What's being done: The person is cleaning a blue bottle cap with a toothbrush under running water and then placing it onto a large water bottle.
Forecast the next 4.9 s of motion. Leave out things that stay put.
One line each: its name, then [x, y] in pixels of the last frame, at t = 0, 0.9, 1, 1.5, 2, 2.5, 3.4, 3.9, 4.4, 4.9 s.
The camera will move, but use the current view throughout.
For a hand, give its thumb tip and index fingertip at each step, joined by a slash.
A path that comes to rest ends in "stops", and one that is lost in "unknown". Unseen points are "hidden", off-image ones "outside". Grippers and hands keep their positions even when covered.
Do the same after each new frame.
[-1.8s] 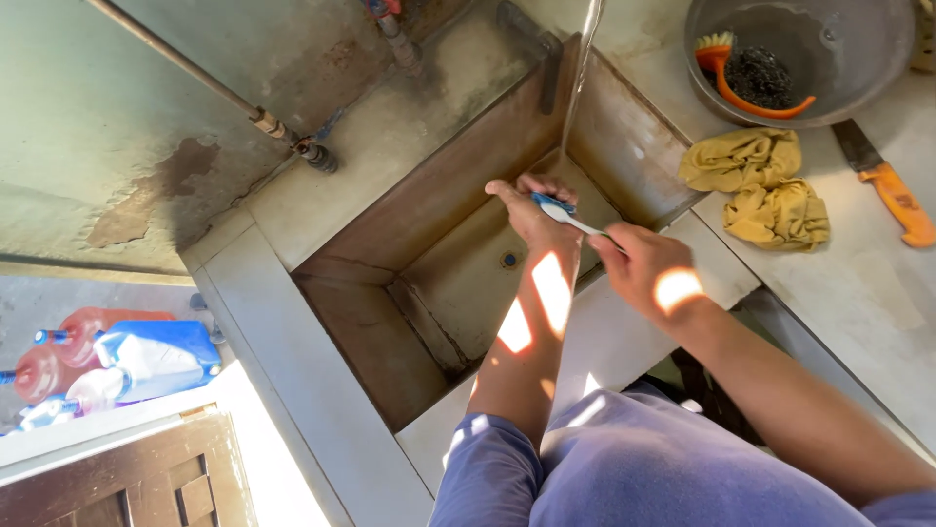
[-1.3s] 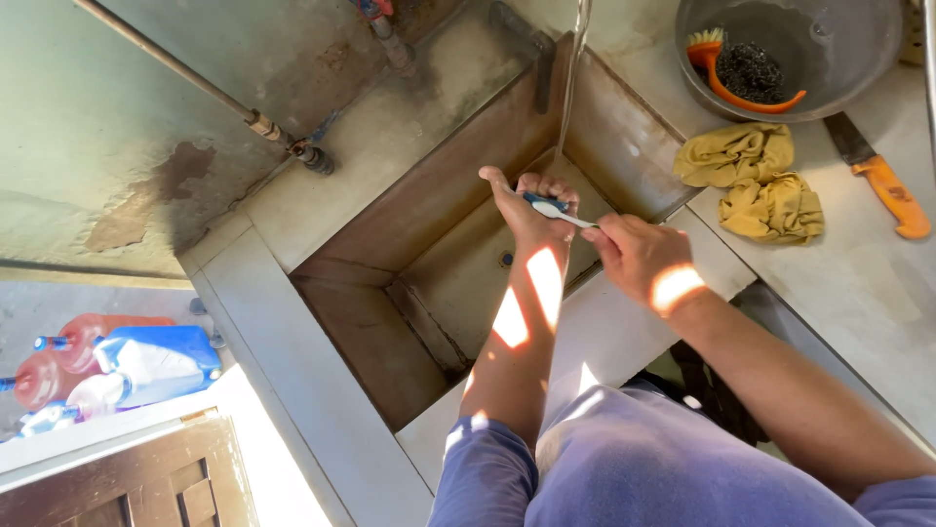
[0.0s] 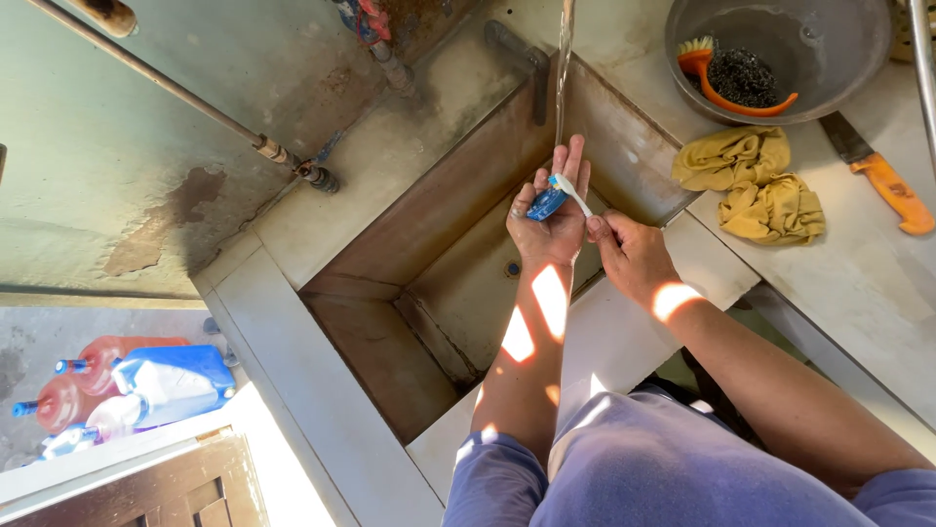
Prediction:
blue bottle cap: [547, 203] [551, 191] [557, 200] [568, 195] [566, 155] [578, 155] [570, 139] [562, 149] [553, 149] [581, 157]
white and green toothbrush: [586, 209] [589, 226] [597, 218] [606, 195] [609, 156] [626, 164] [610, 143] [598, 153] [593, 145] [618, 156]
left hand: [533, 186]/[537, 184] [539, 154]/[561, 181] [540, 156]/[563, 184] [536, 147]/[575, 172] [537, 94]/[564, 135] [560, 96]/[580, 135] [526, 107]/[578, 111] [517, 120]/[560, 124] [514, 124]/[550, 138] [547, 123]/[573, 128]
right hand: [590, 220]/[597, 236] [600, 230]/[611, 236] [602, 232]/[615, 235] [616, 207]/[629, 215] [618, 169]/[629, 180] [637, 177]/[648, 189] [620, 156]/[635, 176] [607, 165]/[618, 176] [598, 160]/[610, 169] [628, 172]/[637, 184]

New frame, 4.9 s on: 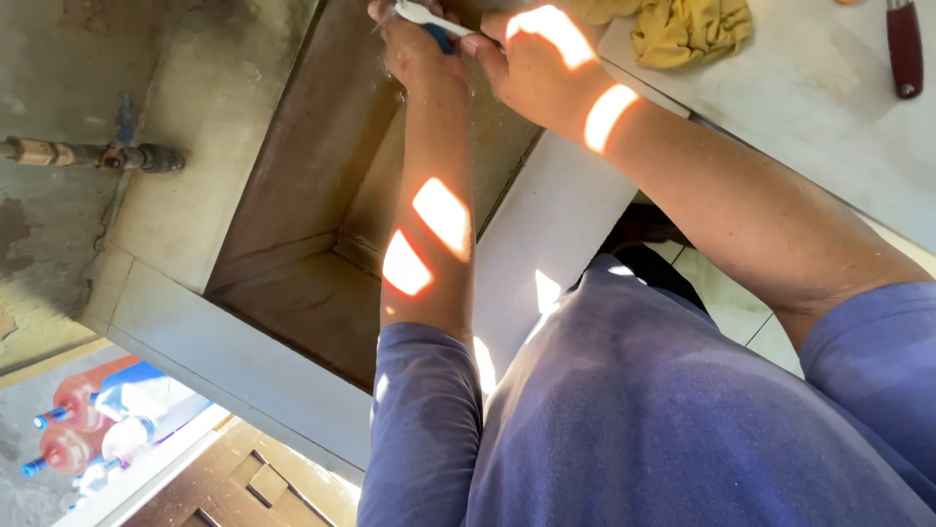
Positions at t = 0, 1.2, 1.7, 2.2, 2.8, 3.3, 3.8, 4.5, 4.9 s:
blue bottle cap: [436, 34] [396, 45] [393, 47] [404, 60] [429, 69] [417, 87] [398, 70] [418, 85] [412, 90]
white and green toothbrush: [453, 28] [409, 35] [429, 72] [456, 61] [423, 59] [451, 83] [440, 110] [459, 66] [441, 111]
left hand: [372, 5]/outside [317, 23]/[399, 12] [331, 30]/[388, 28] [349, 70]/[386, 16] [370, 77]/[417, 24] [366, 92]/[410, 43] [336, 67]/[394, 34] [379, 44]/[426, 63] [370, 74]/[397, 55]
right hand: [473, 46]/[495, 56] [425, 53]/[461, 66] [455, 87]/[477, 90] [463, 71]/[490, 71] [434, 69]/[451, 68] [461, 84]/[486, 87] [458, 121]/[478, 127] [477, 73]/[483, 66] [430, 101]/[448, 139]

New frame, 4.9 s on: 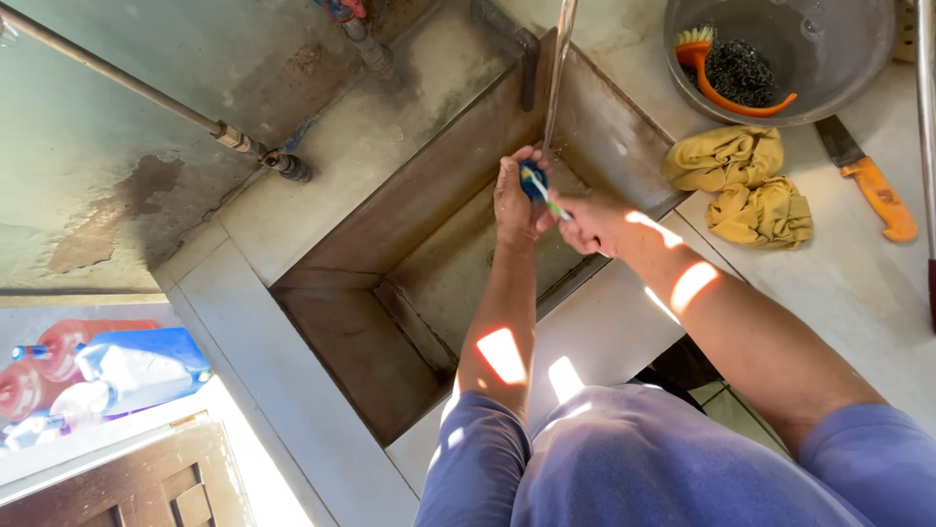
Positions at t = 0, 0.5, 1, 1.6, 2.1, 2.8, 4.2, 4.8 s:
blue bottle cap: [532, 180] [540, 175] [552, 194] [529, 174] [525, 159] [530, 174] [530, 191] [535, 179]
white and green toothbrush: [553, 205] [550, 209] [577, 169] [562, 201] [544, 187] [574, 186] [570, 206] [588, 221]
left hand: [506, 156]/[532, 151] [518, 141]/[534, 127] [545, 156]/[568, 156] [509, 136]/[527, 131] [504, 147]/[527, 143] [494, 154]/[533, 153] [504, 158]/[537, 170] [493, 152]/[526, 165]
right hand: [549, 194]/[548, 227] [550, 200]/[550, 239] [599, 164]/[602, 160] [567, 211]/[589, 221] [551, 208]/[556, 227] [576, 194]/[594, 200] [572, 212]/[594, 221] [585, 233]/[608, 249]

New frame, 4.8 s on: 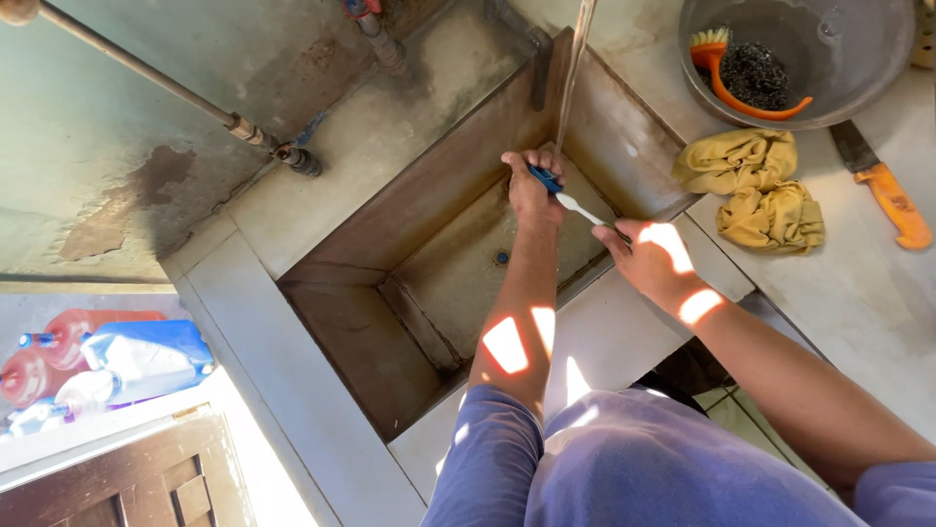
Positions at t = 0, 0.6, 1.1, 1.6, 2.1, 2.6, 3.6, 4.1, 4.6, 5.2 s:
blue bottle cap: [546, 179] [582, 169] [563, 170] [578, 160] [529, 157] [505, 171] [562, 159] [541, 160] [561, 194] [540, 202]
white and green toothbrush: [597, 221] [594, 169] [607, 186] [728, 72] [744, 89] stops
left hand: [505, 151]/[537, 164] [546, 137]/[571, 147] [527, 145]/[557, 150] [574, 136]/[574, 145] [523, 151]/[530, 148] [480, 179]/[488, 173] [543, 157]/[556, 147] [525, 160]/[531, 156] [549, 192]/[554, 178] [529, 204]/[528, 193]
right hand: [594, 233]/[616, 249] [597, 188]/[604, 205] [606, 201]/[622, 218] [734, 104]/[735, 96] [551, 140]/[536, 170] [526, 150]/[508, 160] [584, 155]/[564, 154] [547, 166]/[541, 162] [576, 203]/[559, 182] [550, 210]/[542, 191]

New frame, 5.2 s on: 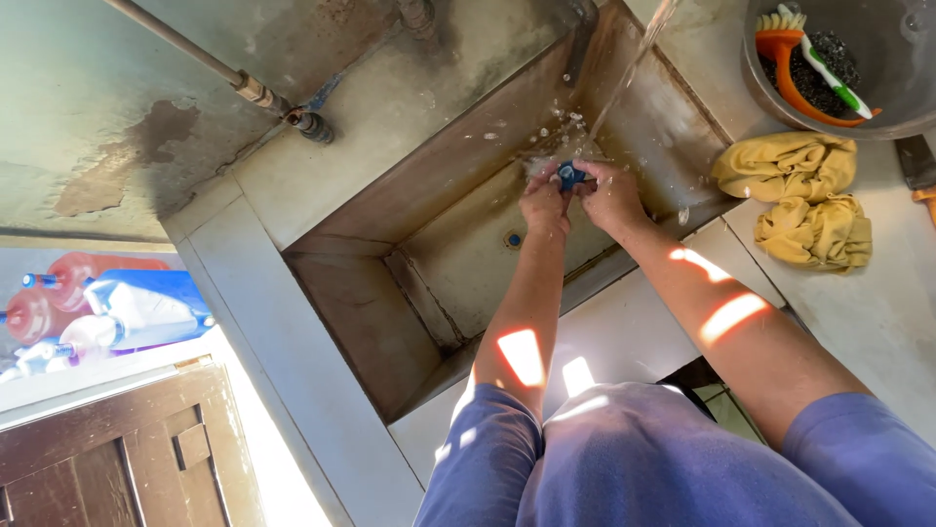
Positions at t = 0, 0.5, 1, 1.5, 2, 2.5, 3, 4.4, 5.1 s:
blue bottle cap: [569, 176] [573, 179] [573, 187] [518, 192] [548, 162] [596, 137] [577, 165] [569, 175] [566, 169]
left hand: [555, 177]/[555, 164] [565, 177]/[565, 164] [558, 183]/[577, 183] [508, 194]/[506, 184] [536, 165]/[536, 148] [584, 147]/[585, 136] [553, 165]/[572, 164] [558, 177]/[555, 169] [558, 182]/[551, 155]
right hand: [580, 187]/[574, 165] [589, 186]/[576, 159] [568, 189]/[576, 162] [548, 147]/[547, 166] [577, 73]/[587, 101] [627, 88]/[619, 97] [596, 182]/[584, 164] [584, 175]/[577, 159] [583, 178]/[585, 160]

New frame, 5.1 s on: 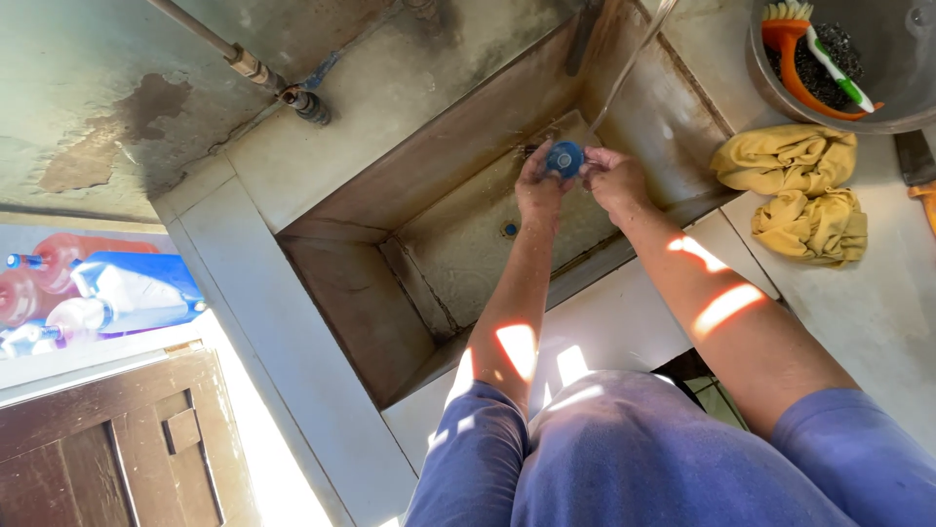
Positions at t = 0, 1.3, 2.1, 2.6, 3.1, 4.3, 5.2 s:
blue bottle cap: [565, 160] [580, 166] [579, 151] [560, 149] [584, 158] [507, 129] [557, 132]
left hand: [556, 173]/[550, 144] [570, 172]/[567, 157] [573, 160]/[565, 146] [552, 152]/[548, 143] [571, 142]/[570, 157] [512, 139]/[504, 116] [547, 110]/[561, 125]
right hand: [581, 168]/[584, 150] [591, 174]/[594, 159] [592, 164]/[592, 147] [572, 163]/[570, 149] [593, 164]/[600, 162] [526, 155]/[529, 141] [559, 135]/[557, 110]

